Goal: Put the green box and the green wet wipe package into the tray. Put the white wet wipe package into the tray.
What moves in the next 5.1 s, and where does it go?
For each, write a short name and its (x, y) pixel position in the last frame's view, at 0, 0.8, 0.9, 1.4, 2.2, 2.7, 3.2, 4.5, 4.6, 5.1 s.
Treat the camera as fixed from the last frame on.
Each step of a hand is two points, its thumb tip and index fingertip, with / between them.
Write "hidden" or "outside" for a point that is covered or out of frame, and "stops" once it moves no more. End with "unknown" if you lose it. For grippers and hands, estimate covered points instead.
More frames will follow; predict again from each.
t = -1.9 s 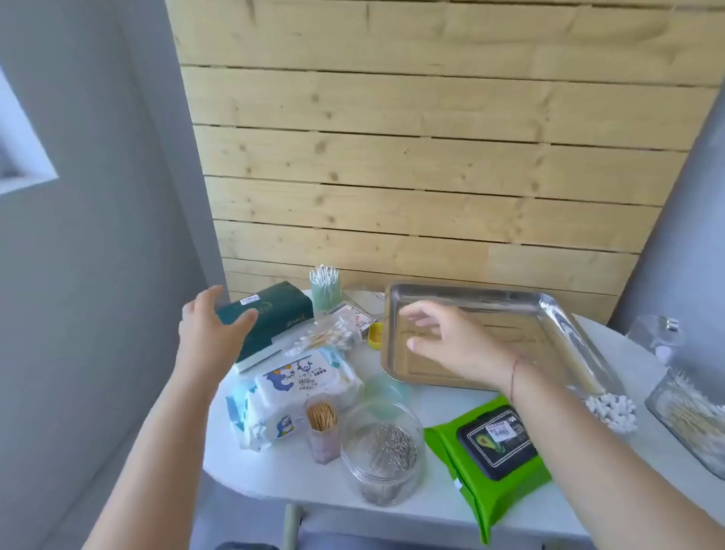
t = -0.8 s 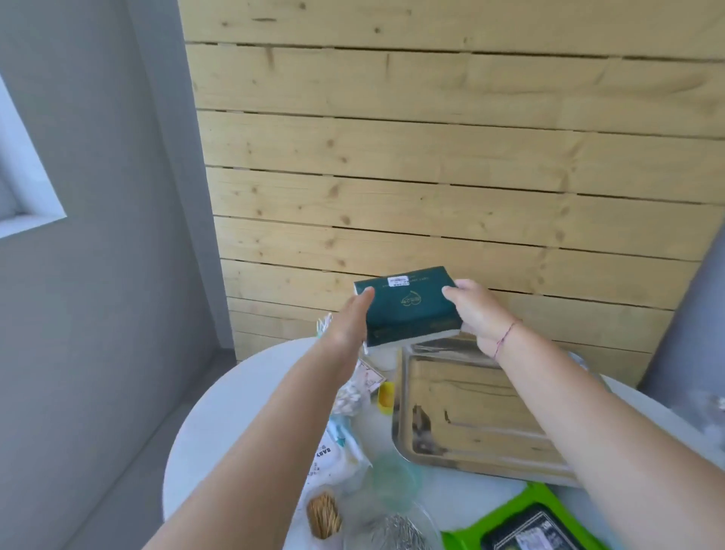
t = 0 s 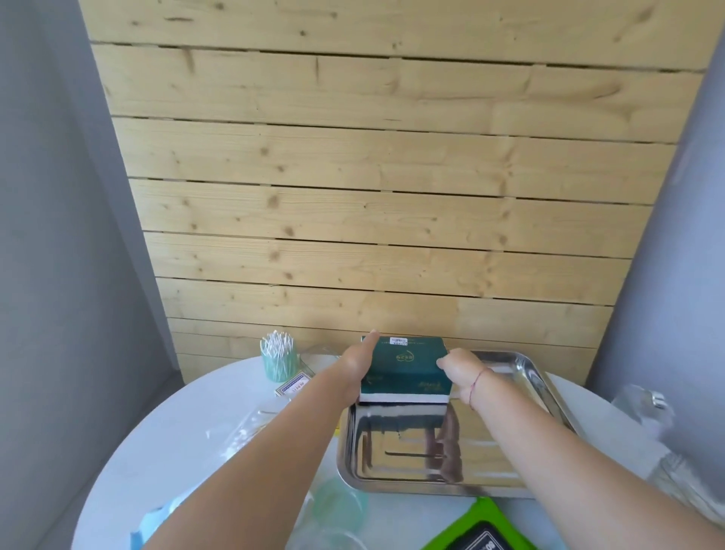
green wet wipe package: (481, 531) (481, 531) (476, 539) (470, 523) (415, 426) (412, 426) (410, 421) (411, 449) stops
white and blue wet wipe package: (159, 522) (159, 522) (159, 522) (159, 522) (159, 522) (159, 522) (159, 522) (249, 438) (311, 418) (419, 400)
left hand: (381, 326)/(383, 355) outside/(435, 526) outside/(436, 528) outside/(451, 493) (407, 460)/(407, 393) (409, 439)/(392, 399) (395, 447)/(378, 408) (202, 452)/(210, 420) (265, 415)/(271, 408) (384, 370)/(377, 376)
right hand: (441, 363)/(442, 360) outside/(434, 512) outside/(436, 519) outside/(450, 507) (432, 452)/(419, 396) (434, 416)/(454, 404) (427, 412)/(436, 379) (295, 399)/(300, 402) (358, 386)/(350, 379) (458, 386)/(455, 388)

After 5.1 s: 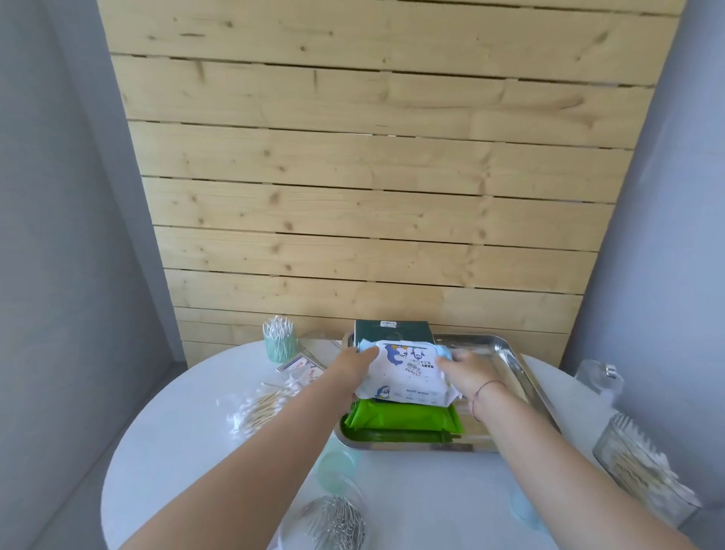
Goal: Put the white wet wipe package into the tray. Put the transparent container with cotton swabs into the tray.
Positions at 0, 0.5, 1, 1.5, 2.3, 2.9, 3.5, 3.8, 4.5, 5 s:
white and blue wet wipe package: (406, 372) (401, 376) (404, 373) (392, 379) stops
clear ribbed container of cotton swabs: (646, 468) (646, 468) (646, 468) (646, 468) (651, 444) (428, 376) (375, 338) (366, 319) (257, 353) (255, 367)
left hand: (375, 347)/(369, 354) (371, 358)/(362, 370) (398, 370)/(401, 350) (439, 439)/(434, 399) (624, 434)/(610, 385) (424, 401)/(418, 340) (365, 356)/(347, 311) (360, 336)/(337, 296) (253, 373)/(226, 330) (245, 385)/(223, 349)
right hand: (439, 360)/(437, 363) (429, 355)/(435, 349) (409, 367)/(411, 346) (483, 416)/(485, 376) (653, 456)/(678, 430) (439, 404)/(434, 330) (529, 377)/(507, 345) (525, 369)/(504, 341) (339, 340)/(334, 319) (318, 327)/(315, 325)

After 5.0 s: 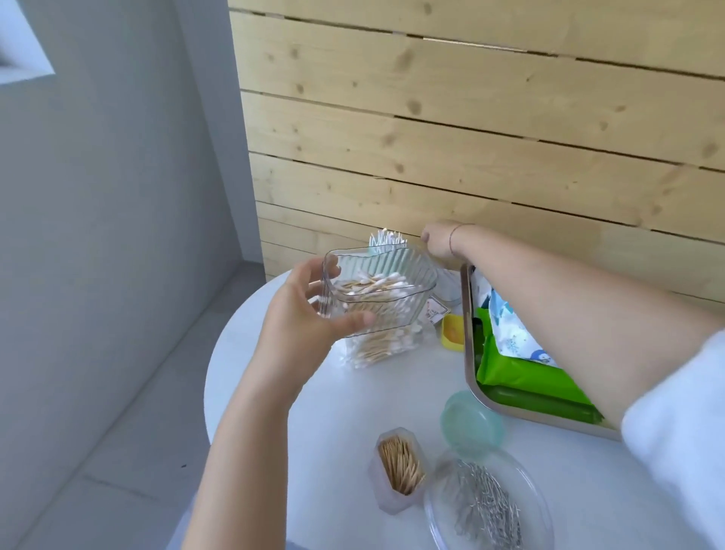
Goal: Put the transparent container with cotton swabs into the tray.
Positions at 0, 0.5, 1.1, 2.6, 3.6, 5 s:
clear ribbed container of cotton swabs: (377, 290) (376, 299) (441, 322) (479, 343) (544, 325) (640, 308)
clear rectangular lid: (444, 278) (433, 265) (483, 236) (489, 303) (555, 288) (650, 281)
left hand: (373, 314)/(345, 262) (368, 324)/(345, 270) (445, 343)/(409, 290) (479, 361)/(470, 293) (545, 272)/(526, 276) (718, 239)/(663, 242)
right hand: (430, 250)/(426, 247) (439, 245)/(433, 245) (500, 222)/(493, 215) (481, 341)/(448, 264) (586, 283)/(568, 298) (678, 293)/(668, 301)

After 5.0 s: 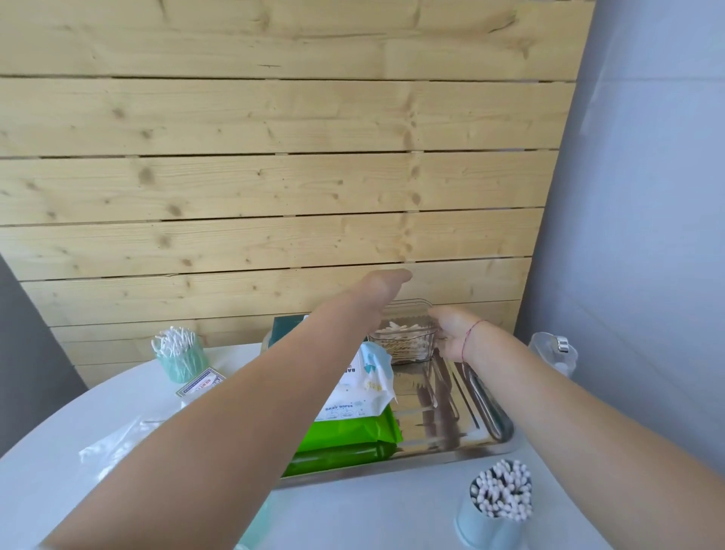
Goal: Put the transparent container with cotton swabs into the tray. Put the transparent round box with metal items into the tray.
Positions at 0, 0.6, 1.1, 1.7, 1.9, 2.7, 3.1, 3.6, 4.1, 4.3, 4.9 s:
clear round box of metal pins: outside outside outside outside outside outside outside outside outside (320, 524) (461, 351)
clear round lid with sticker: hidden outside outside outside outside outside outside outside (287, 482) (313, 462) (458, 324)
left hand: (410, 272)/(395, 279) (412, 394)/(410, 370) outside/(439, 477) outside/(219, 503) outside/(182, 534) outside/(239, 513) outside/(294, 529) (211, 493)/(346, 536) (248, 490)/(332, 455) (289, 475)/(329, 432) (475, 364)/(443, 343)
right hand: (426, 314)/(418, 323) (529, 429)/(504, 405) outside/(565, 473) outside/(320, 505) outside/(256, 524) outside/(267, 514) outside/(265, 511) outside/(188, 493) (243, 513)/(266, 408) (266, 480)/(305, 395) (475, 328)/(470, 328)

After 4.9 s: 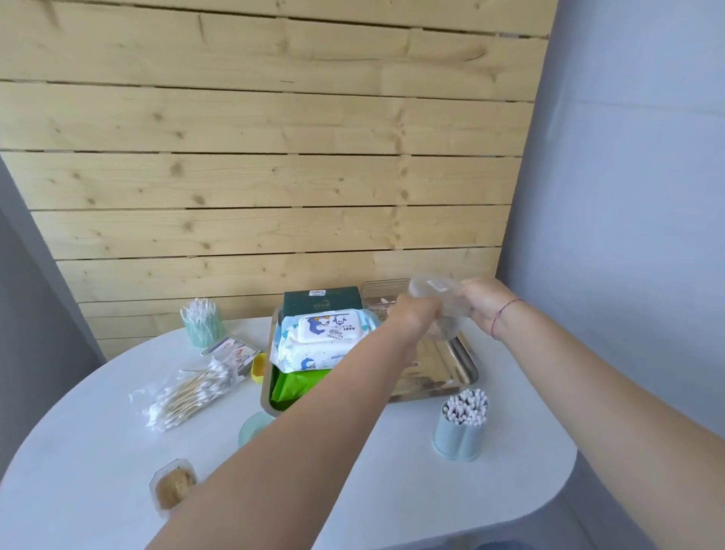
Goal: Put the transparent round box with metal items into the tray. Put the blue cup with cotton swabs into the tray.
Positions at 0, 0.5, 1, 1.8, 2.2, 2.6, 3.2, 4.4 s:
clear round box of metal pins: (439, 311) (424, 340) stops
clear round lid with sticker: (437, 290) (423, 323) stops
blue cup of cotton swabs: (461, 425) (461, 425) (461, 425) (468, 417) (459, 406) (455, 406) (453, 417) (442, 438)
tall clear cup cover: (513, 322) (513, 322) (513, 322) (513, 325) (508, 334) (472, 356) (453, 378) (445, 421)
left hand: (448, 310)/(425, 304) (433, 350)/(423, 341) (441, 350)/(412, 333) (477, 445)/(472, 395) (473, 429)/(459, 384) (470, 425)/(457, 388) (467, 434)/(455, 399) (440, 468)/(441, 437)
right hand: (452, 297)/(447, 297) (444, 328)/(430, 317) (476, 299)/(460, 285) (505, 341)/(507, 304) (492, 327)/(506, 308) (454, 323)/(490, 316) (423, 358)/(466, 332) (433, 465)/(428, 420)

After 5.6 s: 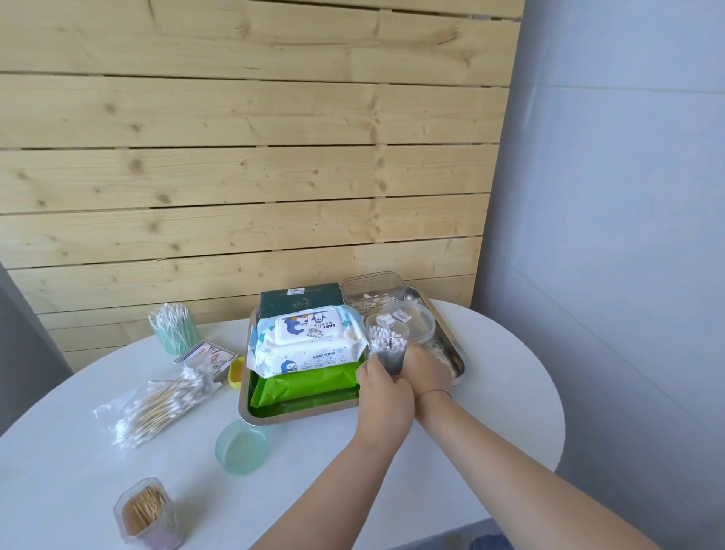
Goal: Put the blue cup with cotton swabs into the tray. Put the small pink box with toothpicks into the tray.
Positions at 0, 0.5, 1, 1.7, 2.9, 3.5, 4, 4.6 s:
blue cup of cotton swabs: (389, 346) (378, 333) (368, 316) stops
tall clear cup cover: (389, 332) (377, 322) (368, 309) stops
small pink toothpick box: (148, 516) (148, 516) (148, 516) (148, 516) (144, 519) (147, 493) (164, 492) (165, 490)
yellow lid with pink flower: (237, 372) (237, 372) (237, 372) (237, 372) (218, 372) (143, 477) (157, 465) (161, 467)
left hand: (393, 391)/(394, 372) (406, 360)/(404, 357) (391, 374)/(393, 350) (52, 431)/(61, 402) outside/(165, 456) (183, 496)/(183, 453) (187, 494)/(193, 451) (187, 496)/(188, 471)
right hand: (396, 364)/(402, 360) (395, 362)/(395, 377) (379, 353)/(385, 371) (216, 384)/(195, 381) (225, 376)/(220, 352) (164, 496)/(133, 449) (176, 474)/(140, 442) (175, 477)/(147, 441)

